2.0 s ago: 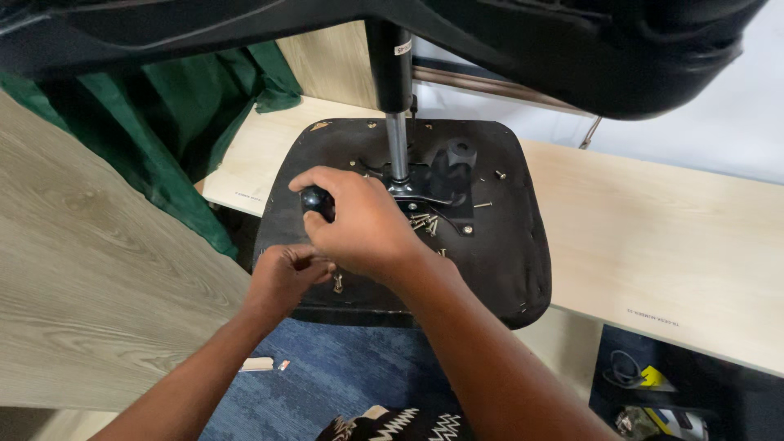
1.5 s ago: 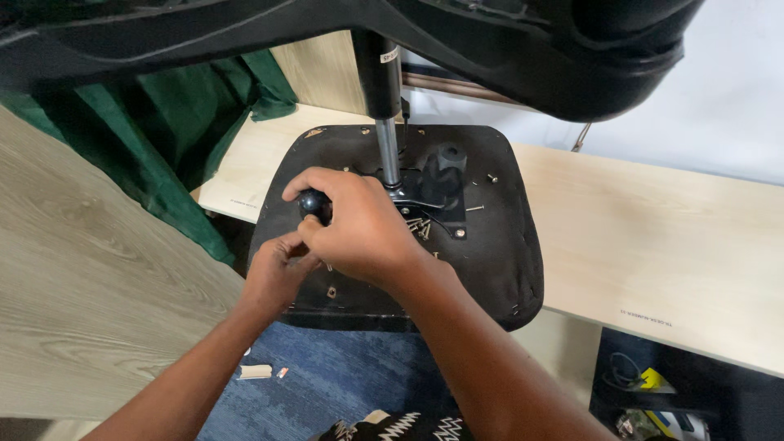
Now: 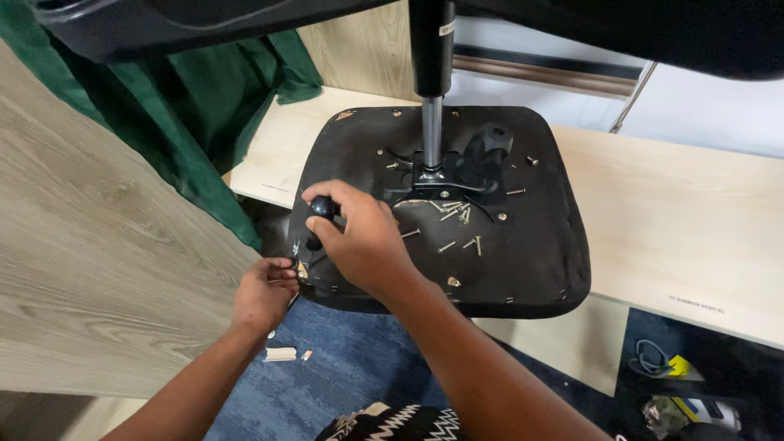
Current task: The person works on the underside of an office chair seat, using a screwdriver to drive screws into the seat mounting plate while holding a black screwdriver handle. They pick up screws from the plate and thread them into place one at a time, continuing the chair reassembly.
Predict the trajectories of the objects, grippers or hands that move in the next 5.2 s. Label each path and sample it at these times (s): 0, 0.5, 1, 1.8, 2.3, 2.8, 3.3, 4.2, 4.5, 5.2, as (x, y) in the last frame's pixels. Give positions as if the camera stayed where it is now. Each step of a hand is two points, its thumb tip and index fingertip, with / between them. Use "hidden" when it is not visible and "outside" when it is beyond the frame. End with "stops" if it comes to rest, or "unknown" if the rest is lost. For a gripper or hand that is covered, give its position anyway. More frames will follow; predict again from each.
black-handled screwdriver: (318, 220) (283, 233) (254, 239) (267, 222) (272, 217) (285, 224) (263, 215) (259, 211) (273, 213) (271, 211)
left hand: (297, 281)/(294, 259) (295, 282)/(300, 265) (288, 273)/(291, 267) (289, 269)/(294, 264) (291, 260)/(291, 257) (300, 257)/(291, 263) (286, 258)/(279, 261) (288, 259)/(289, 256) (288, 250)/(292, 244) (283, 250)/(291, 242)
right hand: (312, 222)/(309, 197) (275, 240)/(268, 215) (266, 243)/(233, 210) (261, 219)/(249, 187) (268, 210)/(251, 171) (265, 211)/(288, 185) (245, 220)/(247, 198) (246, 214)/(242, 187) (265, 202)/(257, 171) (264, 204)/(253, 168)

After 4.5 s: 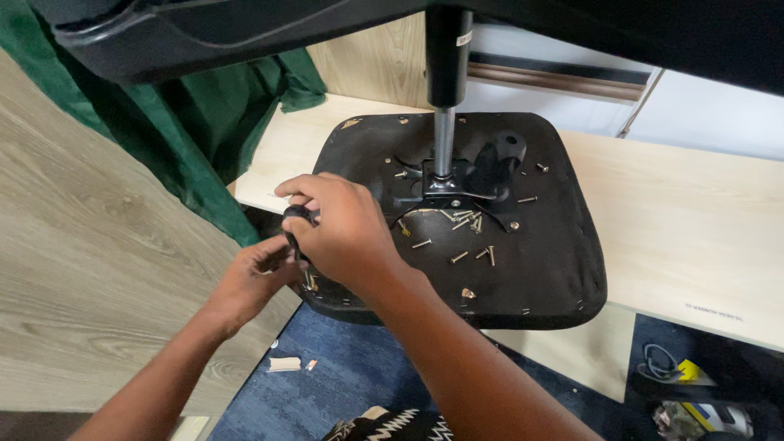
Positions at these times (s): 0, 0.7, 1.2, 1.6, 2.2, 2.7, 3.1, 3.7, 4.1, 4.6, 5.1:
black-handled screwdriver: (296, 233) (294, 231) (276, 219) (275, 220) (260, 221) (258, 207) (252, 200) (259, 192) (265, 195) (257, 191) (248, 199)
silver screw: (307, 281) (305, 278) (291, 278) (282, 276) (274, 275) (272, 265) (272, 256) (275, 251) (279, 251) hidden hidden
left hand: (305, 267)/(309, 261) (301, 268)/(308, 259) (294, 261)/(301, 250) (289, 259)/(299, 245) (276, 259)/(286, 251) (276, 248)/(286, 235) (267, 230)/(279, 212) (264, 225)/(279, 205) (270, 236)/(282, 218) (276, 227)/(308, 241) (261, 236)/(296, 253)
right hand: (288, 222)/(279, 190) (287, 224)/(275, 187) (263, 222)/(263, 195) (271, 216)/(262, 190) (252, 228)/(251, 203) (251, 204)/(242, 175) (236, 202)/(234, 183) (251, 189)/(244, 162) (257, 192)/(244, 170) (247, 196)/(235, 177) (238, 207)/(230, 189)

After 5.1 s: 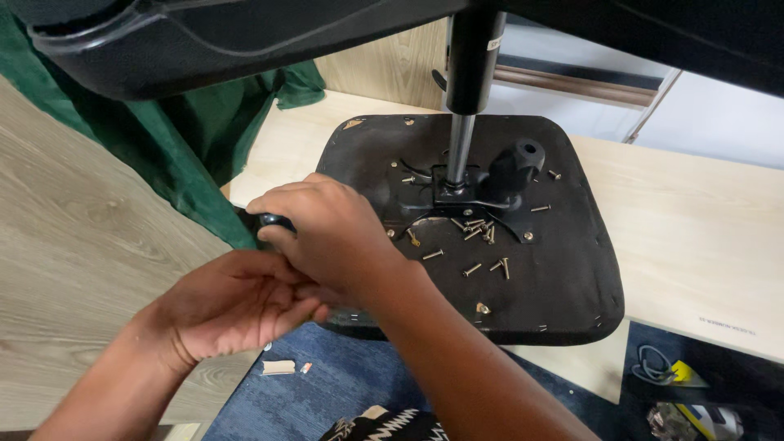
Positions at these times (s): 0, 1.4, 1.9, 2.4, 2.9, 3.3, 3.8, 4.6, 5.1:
black-handled screwdriver: (277, 225) (276, 243) (283, 247) (275, 250) (285, 241) (275, 245) (275, 248) (279, 247) (283, 240)
left hand: (290, 266)/(330, 284) (285, 278)/(292, 255) (294, 280)/(296, 261) (294, 279)/(299, 253) (290, 279)/(294, 236) (262, 245)/(274, 214) (275, 252)/(273, 230) (274, 253)/(284, 224) (278, 251)/(292, 210)
right hand: (266, 235)/(256, 214) (267, 251)/(255, 226) (266, 257)/(258, 234) (266, 261)/(259, 224) (284, 247)/(271, 195) (271, 258)/(282, 190) (265, 282)/(283, 235) (277, 276)/(276, 256) (286, 263)/(285, 241)

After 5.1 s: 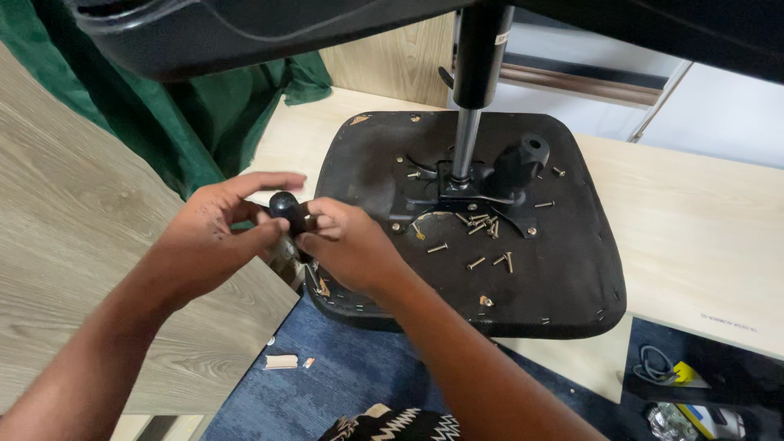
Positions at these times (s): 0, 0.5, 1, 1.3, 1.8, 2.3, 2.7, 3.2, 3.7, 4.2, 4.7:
black-handled screwdriver: (292, 220) (296, 222) (305, 223) (301, 222) (303, 222) (295, 226) (299, 218) (308, 217) stops
left hand: (287, 230)/(301, 192) (291, 225)/(296, 194) (295, 226)/(301, 195) (291, 227)/(303, 195) (292, 228)/(296, 199) (299, 231)/(296, 209) (295, 224)/(300, 200) (302, 226)/(300, 203) (312, 229)/(306, 201) (315, 227)/(301, 208) (316, 220)/(304, 197)
right hand: (294, 244)/(293, 223) (288, 251)/(297, 220) (293, 251)/(304, 221) (296, 243)/(301, 222) (295, 253)/(305, 221) (296, 256)/(311, 233) (297, 248)/(317, 214) (300, 249)/(308, 219) (303, 247)/(319, 211) (305, 253)/(322, 222) (303, 244)/(319, 220)

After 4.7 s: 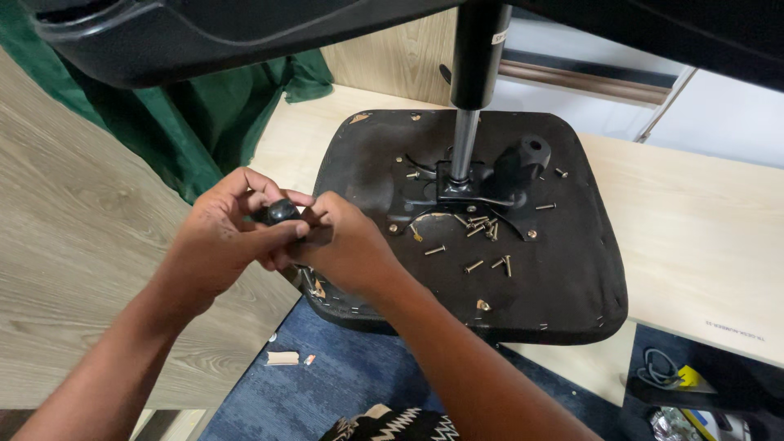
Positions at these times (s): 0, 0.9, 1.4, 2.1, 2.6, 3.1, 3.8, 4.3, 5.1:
black-handled screwdriver: (287, 219) (288, 222) (290, 225) (284, 223) (292, 206) (325, 217) (322, 229) (304, 227) (294, 234)
left hand: (297, 226)/(286, 202) (299, 236)/(293, 212) (307, 237)/(295, 216) (295, 221)/(302, 200) (306, 214)/(303, 201) (323, 225)/(337, 213) (304, 232)/(322, 200) (307, 239)/(306, 207) (286, 239)/(304, 214)
right hand: (286, 250)/(304, 225) (295, 254)/(305, 220) (300, 251)/(308, 228) (296, 239)/(301, 224) (297, 232)/(301, 216) (319, 250)/(323, 225) (313, 252)/(311, 238) (300, 264)/(301, 244) (293, 271)/(307, 233)

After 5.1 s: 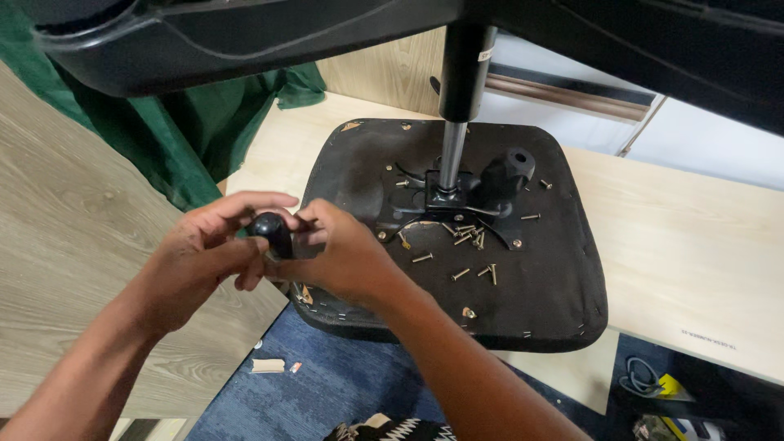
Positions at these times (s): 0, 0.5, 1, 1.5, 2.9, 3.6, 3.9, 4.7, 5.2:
black-handled screwdriver: (274, 238) (265, 233) (256, 237) (266, 239) (275, 242) (264, 239) (275, 238) (265, 236) (257, 235)
silver screw: (298, 292) (296, 291) (294, 293) hidden (287, 295) (276, 299) (279, 299) (275, 300) (272, 302)
left hand: (267, 243)/(285, 218) (262, 235)/(282, 202) (260, 236)/(255, 220) (262, 242)/(278, 208) (266, 259)/(289, 238) (271, 246)/(280, 229) (262, 246)/(294, 215) (259, 244)/(274, 221) (253, 245)/(255, 218)
right hand: (273, 274)/(288, 237) (273, 261)/(282, 235) (265, 268)/(272, 239) (265, 269)/(270, 242) (271, 272)/(305, 247) (263, 274)/(286, 232) (272, 263)/(297, 219) (254, 271)/(276, 229) (244, 266)/(268, 214)

